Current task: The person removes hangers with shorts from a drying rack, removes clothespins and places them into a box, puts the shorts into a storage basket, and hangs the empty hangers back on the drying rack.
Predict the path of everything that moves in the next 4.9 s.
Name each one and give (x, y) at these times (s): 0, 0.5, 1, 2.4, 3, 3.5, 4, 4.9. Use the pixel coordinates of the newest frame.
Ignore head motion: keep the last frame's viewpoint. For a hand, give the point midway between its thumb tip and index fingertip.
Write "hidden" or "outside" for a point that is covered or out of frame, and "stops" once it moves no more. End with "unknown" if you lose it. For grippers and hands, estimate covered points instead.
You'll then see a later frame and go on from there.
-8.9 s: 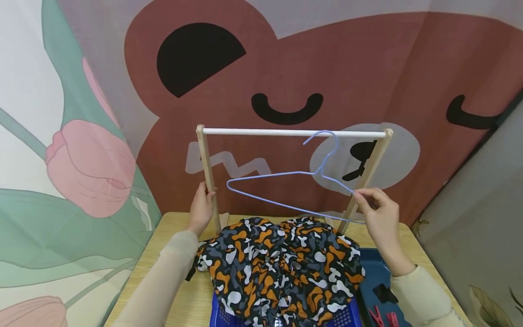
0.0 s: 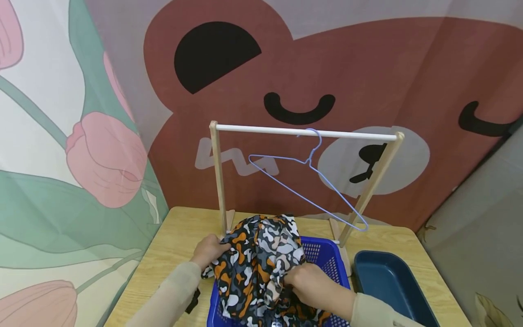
camouflage patterned shorts: (263, 271) (264, 271) (265, 272) (271, 270) (278, 269) (276, 275) (277, 275) (280, 286)
left hand: (227, 252) (228, 252) (228, 251) (229, 226) (275, 265) (275, 308) (278, 265) (277, 256)
right hand: (293, 289) (306, 313) (310, 309) (342, 269) stops

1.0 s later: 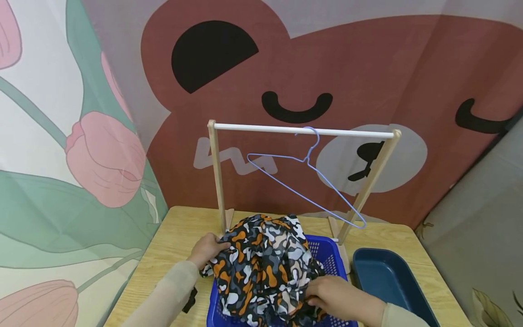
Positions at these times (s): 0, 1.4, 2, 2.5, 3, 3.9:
camouflage patterned shorts: (264, 270) (270, 268) (277, 267) (275, 273) (276, 273) (279, 283)
left hand: (227, 250) (228, 225) (274, 262) (275, 305) (277, 263) (276, 254)
right hand: (309, 305) (341, 266) stops

